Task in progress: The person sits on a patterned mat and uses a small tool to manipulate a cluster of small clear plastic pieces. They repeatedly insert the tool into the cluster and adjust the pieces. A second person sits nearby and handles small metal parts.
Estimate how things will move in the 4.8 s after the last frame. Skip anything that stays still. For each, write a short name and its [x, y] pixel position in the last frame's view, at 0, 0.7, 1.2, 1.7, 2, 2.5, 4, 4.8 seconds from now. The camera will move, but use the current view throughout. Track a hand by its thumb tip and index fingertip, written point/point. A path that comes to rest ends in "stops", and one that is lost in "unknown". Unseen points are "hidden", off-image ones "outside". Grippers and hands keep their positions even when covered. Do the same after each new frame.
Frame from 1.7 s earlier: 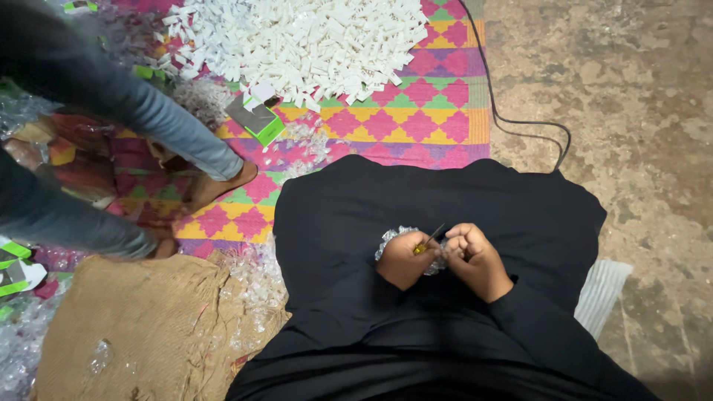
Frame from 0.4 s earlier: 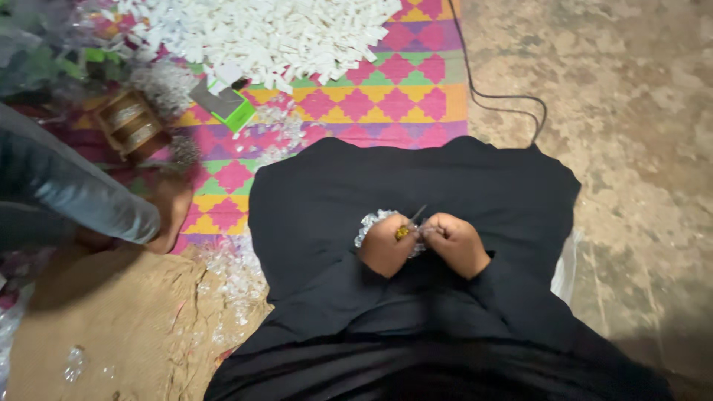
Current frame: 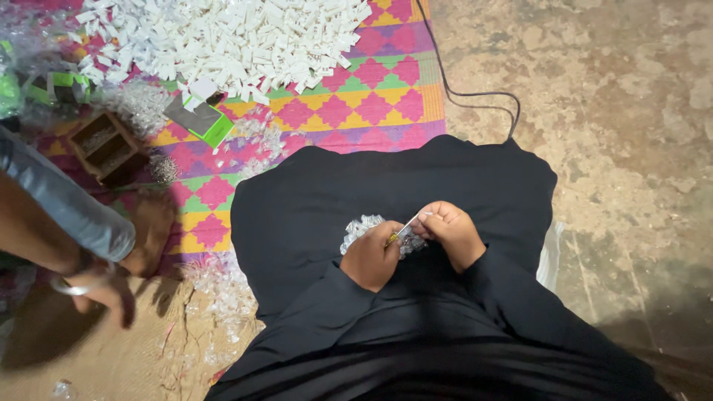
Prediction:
yellow-handled screwdriver: [401, 232] [404, 234] [406, 232] [407, 223] [369, 207] [405, 220] [413, 224] [395, 226]
small clear plastic pieces: [421, 218] [418, 223] [414, 226] [414, 224] [415, 226] [416, 229] [418, 225] [409, 235]
left hand: [396, 239]/[404, 229] [397, 241]/[406, 234] [400, 233]/[400, 232] [402, 230]/[398, 229] [376, 214]/[371, 208] [249, 300]/[251, 278] [194, 324]/[196, 304] [403, 238]/[402, 234]
right hand: [424, 215]/[420, 218] [424, 215]/[423, 217] [416, 221]/[413, 223] [417, 218]/[413, 222] [402, 263]/[406, 265] [419, 238]/[413, 237] [421, 227]/[419, 229] [413, 240]/[407, 240]

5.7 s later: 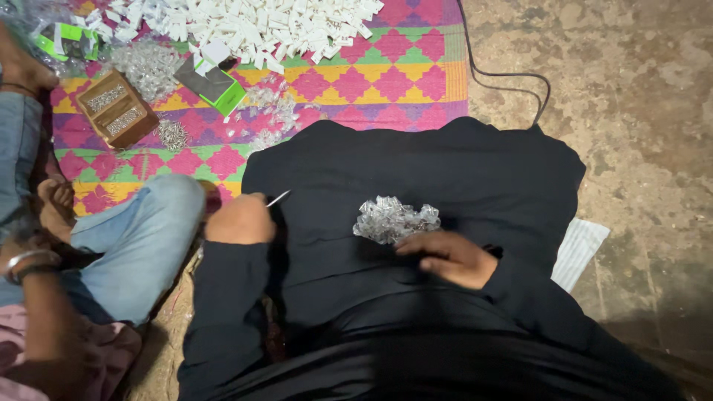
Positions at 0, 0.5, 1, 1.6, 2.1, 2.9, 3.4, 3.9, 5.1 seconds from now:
yellow-handled screwdriver: [273, 202] [335, 207] [406, 214] [416, 215] [413, 210] [410, 210] [408, 209] [409, 223] [421, 228]
small clear plastic pieces: hidden hidden [415, 219] [426, 220] [428, 220] [426, 220] [430, 221] [428, 221] [440, 216]
left hand: [273, 213]/[267, 206] [60, 189]/[128, 172] [334, 214]/[338, 208] [421, 225]/[414, 231] [420, 221]/[417, 219] [421, 221]/[417, 222] [416, 222]/[412, 220] [421, 232]/[411, 222] [421, 236]/[422, 227]
right hand: [423, 265]/[404, 251] [403, 309]/[381, 291] [426, 228]/[421, 219] [427, 232]/[426, 222] [432, 226]/[430, 226] [432, 223]/[423, 221] [433, 222]/[426, 225] [432, 222]/[427, 224] [441, 214]/[436, 219]

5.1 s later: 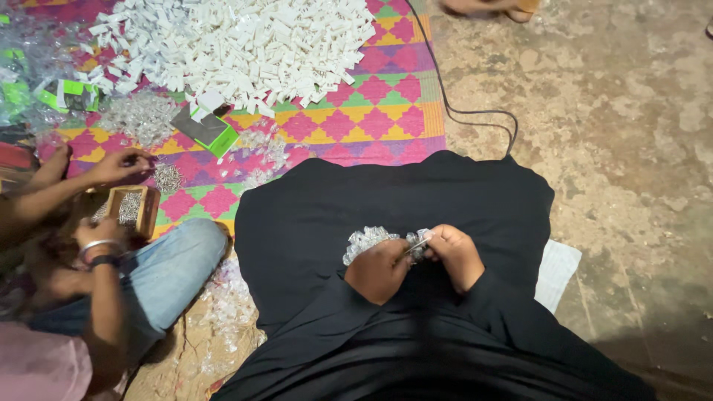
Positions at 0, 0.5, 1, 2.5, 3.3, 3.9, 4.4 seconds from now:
yellow-handled screwdriver: [409, 250] [407, 250] [408, 245] [395, 256] [388, 241] [379, 236] [388, 241]
small clear plastic pieces: [427, 238] [424, 239] [415, 242] [406, 257] [405, 254] stops
left hand: [409, 257]/[410, 248] [404, 255]/[404, 251] [407, 252]/[403, 245] [404, 260]/[400, 257] [398, 249]/[395, 250] [387, 241]/[383, 245] [396, 249]/[396, 247]
right hand: [428, 236]/[423, 242] [425, 237]/[421, 236] [414, 243]/[411, 231] [407, 267]/[407, 263] [408, 265]/[407, 263] [411, 262]/[412, 263] [412, 255]/[412, 252]

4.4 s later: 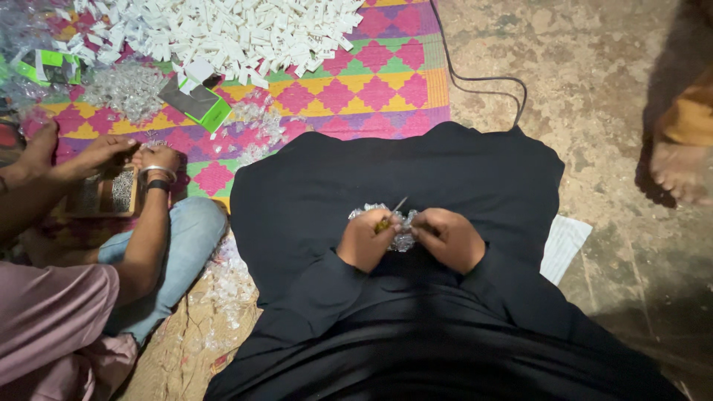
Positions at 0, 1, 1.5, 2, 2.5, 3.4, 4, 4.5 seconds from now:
yellow-handled screwdriver: [389, 217] [378, 206] [324, 215] [364, 190] [386, 194] [397, 210] [397, 213] [406, 213]
small clear plastic pieces: [407, 226] [406, 224] [406, 220] [406, 216] [406, 212] [406, 219] [405, 223] [422, 196]
left hand: [397, 224]/[397, 223] [372, 214]/[372, 210] [319, 230]/[312, 223] [372, 200]/[370, 201] [396, 209]/[398, 212] [396, 216]/[395, 212] [399, 221]/[398, 214] [404, 222]/[405, 214]
right hand: [414, 231]/[414, 227] [413, 228]/[413, 223] [396, 281]/[376, 266] [410, 232]/[402, 223] [417, 208]/[412, 213] [410, 219]/[407, 221] [412, 222]/[408, 226] [430, 197]/[422, 198]

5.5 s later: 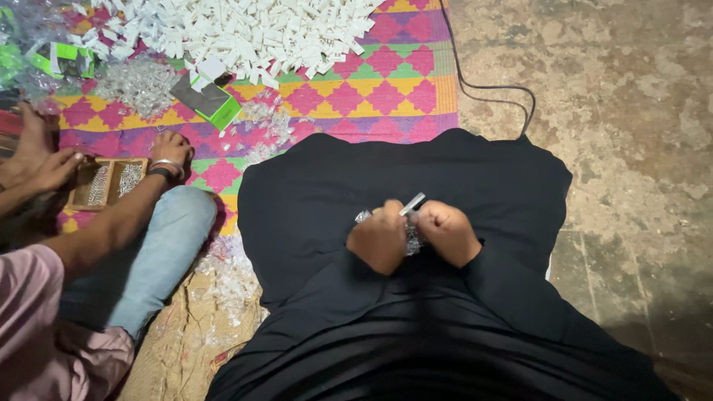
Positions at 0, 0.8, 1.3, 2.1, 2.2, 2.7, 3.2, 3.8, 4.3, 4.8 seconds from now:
yellow-handled screwdriver: [405, 211] [401, 210] [411, 217] [372, 206] [376, 208] [385, 215] [394, 222] [353, 197] [390, 218] [406, 210]
small clear plastic pieces: [413, 218] [411, 217] [410, 226] [422, 224] [424, 224] [430, 222] [429, 221] hidden hidden hidden
left hand: [383, 205]/[384, 212] [405, 215]/[402, 213] [402, 222]/[396, 223] [369, 215]/[367, 211] [371, 216]/[370, 214] [381, 224]/[378, 224] [392, 229]/[388, 227] [341, 212]/[338, 212] [383, 227]/[382, 221] [411, 223]/[407, 221]
right hand: [413, 225]/[410, 228] [413, 218]/[415, 227] [414, 232]/[409, 237] [428, 227]/[421, 225] [430, 225]/[423, 224] [434, 220]/[436, 222] [434, 220]/[430, 220] [433, 227]/[428, 201] [451, 207]/[449, 195] [446, 219]/[441, 207]

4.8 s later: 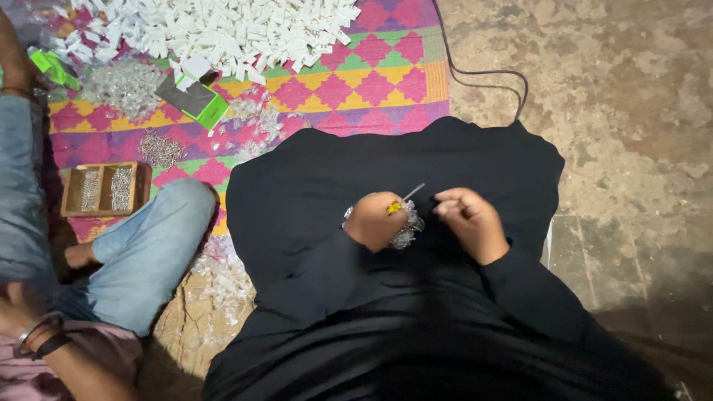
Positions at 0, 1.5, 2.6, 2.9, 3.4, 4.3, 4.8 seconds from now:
yellow-handled screwdriver: [401, 202] [418, 223] [416, 216] [419, 209] [411, 209] stops
small clear plastic pieces: hidden [419, 225] [420, 212] [430, 204] [421, 218] [419, 223] [418, 228]
left hand: [406, 215]/[402, 213] [414, 226]/[409, 224] [421, 221]/[413, 222] [421, 214]/[409, 217] [411, 215]/[404, 219] [413, 225]/[412, 225] [400, 220]/[395, 223]
right hand: [442, 210]/[437, 198] [424, 227]/[418, 223] [427, 205]/[422, 198] [429, 205]/[424, 198] [421, 224]/[426, 230] [426, 226]/[421, 229] [420, 236]/[425, 242]

